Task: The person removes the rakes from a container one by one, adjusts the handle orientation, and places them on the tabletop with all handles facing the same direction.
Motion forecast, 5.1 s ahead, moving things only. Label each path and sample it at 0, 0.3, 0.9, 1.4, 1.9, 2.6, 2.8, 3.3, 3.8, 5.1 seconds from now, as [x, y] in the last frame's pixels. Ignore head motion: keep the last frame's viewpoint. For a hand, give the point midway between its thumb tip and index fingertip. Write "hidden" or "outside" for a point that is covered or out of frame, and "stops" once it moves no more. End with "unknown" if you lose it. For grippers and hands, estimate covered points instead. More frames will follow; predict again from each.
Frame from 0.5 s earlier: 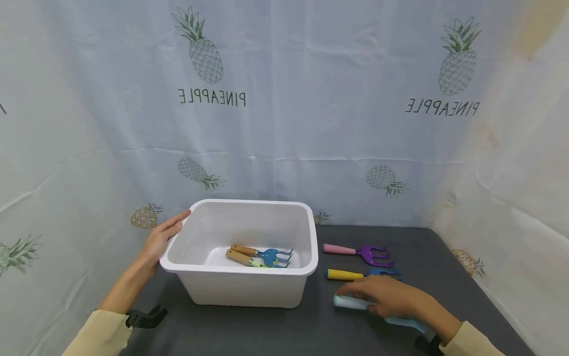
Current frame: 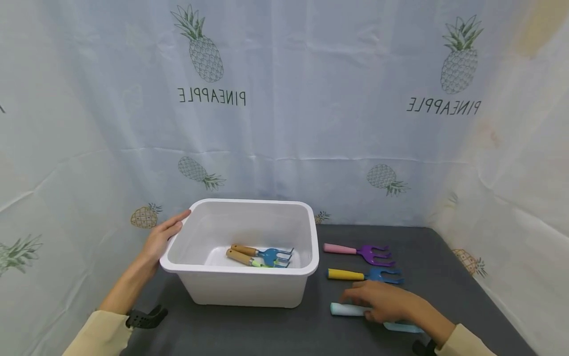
right hand: [355, 316] [354, 317] [354, 315] [353, 316] [349, 292] [338, 247] [327, 234] [289, 211] [252, 211] [239, 246]

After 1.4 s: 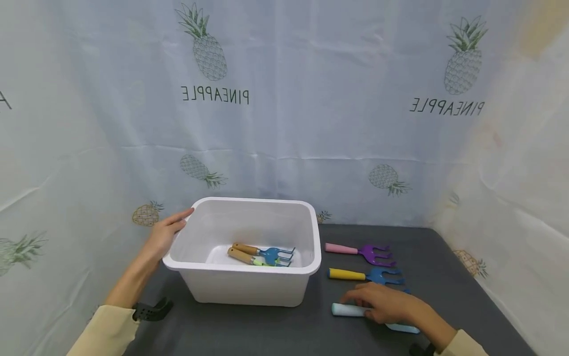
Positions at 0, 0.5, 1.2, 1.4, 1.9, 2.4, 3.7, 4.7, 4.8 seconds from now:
right hand: [354, 316] [351, 292] [340, 247] [329, 233] [292, 210] [254, 210] [241, 245] [234, 262] [236, 262]

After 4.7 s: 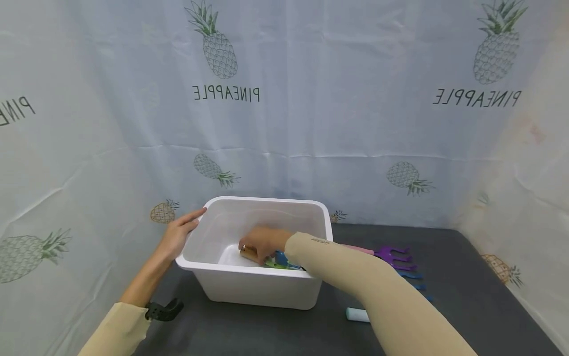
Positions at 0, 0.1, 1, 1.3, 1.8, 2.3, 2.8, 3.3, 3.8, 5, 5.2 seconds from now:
green rake with wooden handle: [269, 262] [269, 262] [268, 252] [270, 248] [272, 239] [274, 236] [271, 233] [276, 217] [305, 204] [397, 216] [409, 217]
right hand: [247, 262] [248, 262] [245, 248] [247, 243] [248, 232] [249, 228] [247, 224] [252, 207] [281, 191] [376, 203] [386, 205]

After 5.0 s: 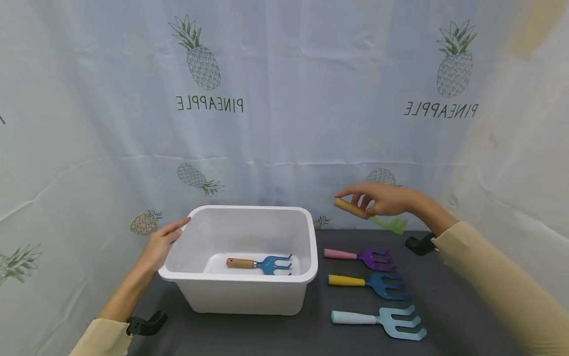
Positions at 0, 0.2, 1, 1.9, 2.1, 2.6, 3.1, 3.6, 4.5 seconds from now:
green rake with wooden handle: [373, 218] [384, 218] [422, 237] [429, 261] [429, 262] [427, 262] stops
right hand: [354, 206] [364, 208] [400, 230] [414, 260] [416, 262] [415, 262] [393, 220] [334, 203] [240, 227]

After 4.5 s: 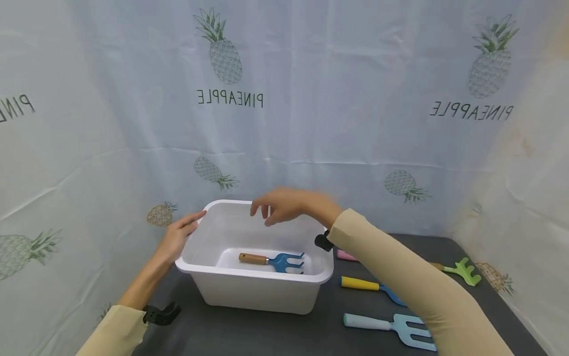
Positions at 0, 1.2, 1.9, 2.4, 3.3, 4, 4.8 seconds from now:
blue rake with wooden handle: [272, 261] [272, 261] [272, 261] [267, 257] [261, 246] [260, 238] [259, 231]
right hand: [256, 224] [236, 248] [241, 258] [240, 258] [231, 247] [230, 237] [229, 227]

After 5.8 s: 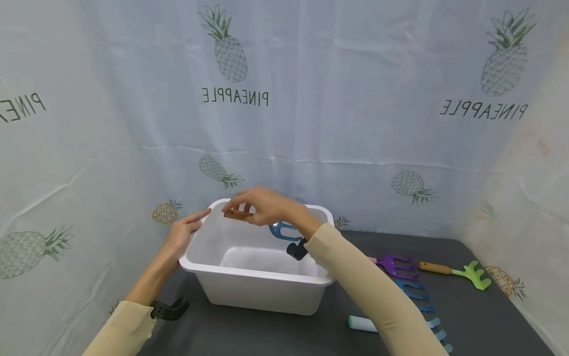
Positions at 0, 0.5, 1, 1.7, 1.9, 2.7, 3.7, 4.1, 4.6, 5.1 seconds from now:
blue rake with wooden handle: [264, 222] [272, 213] [295, 212] [323, 218] [331, 219] [360, 228] [406, 248] [434, 263] [458, 282] [474, 299]
right hand: [232, 217] [237, 207] [262, 205] [294, 210] [300, 211] [328, 222] [374, 236] [402, 252] [429, 270] [451, 286]

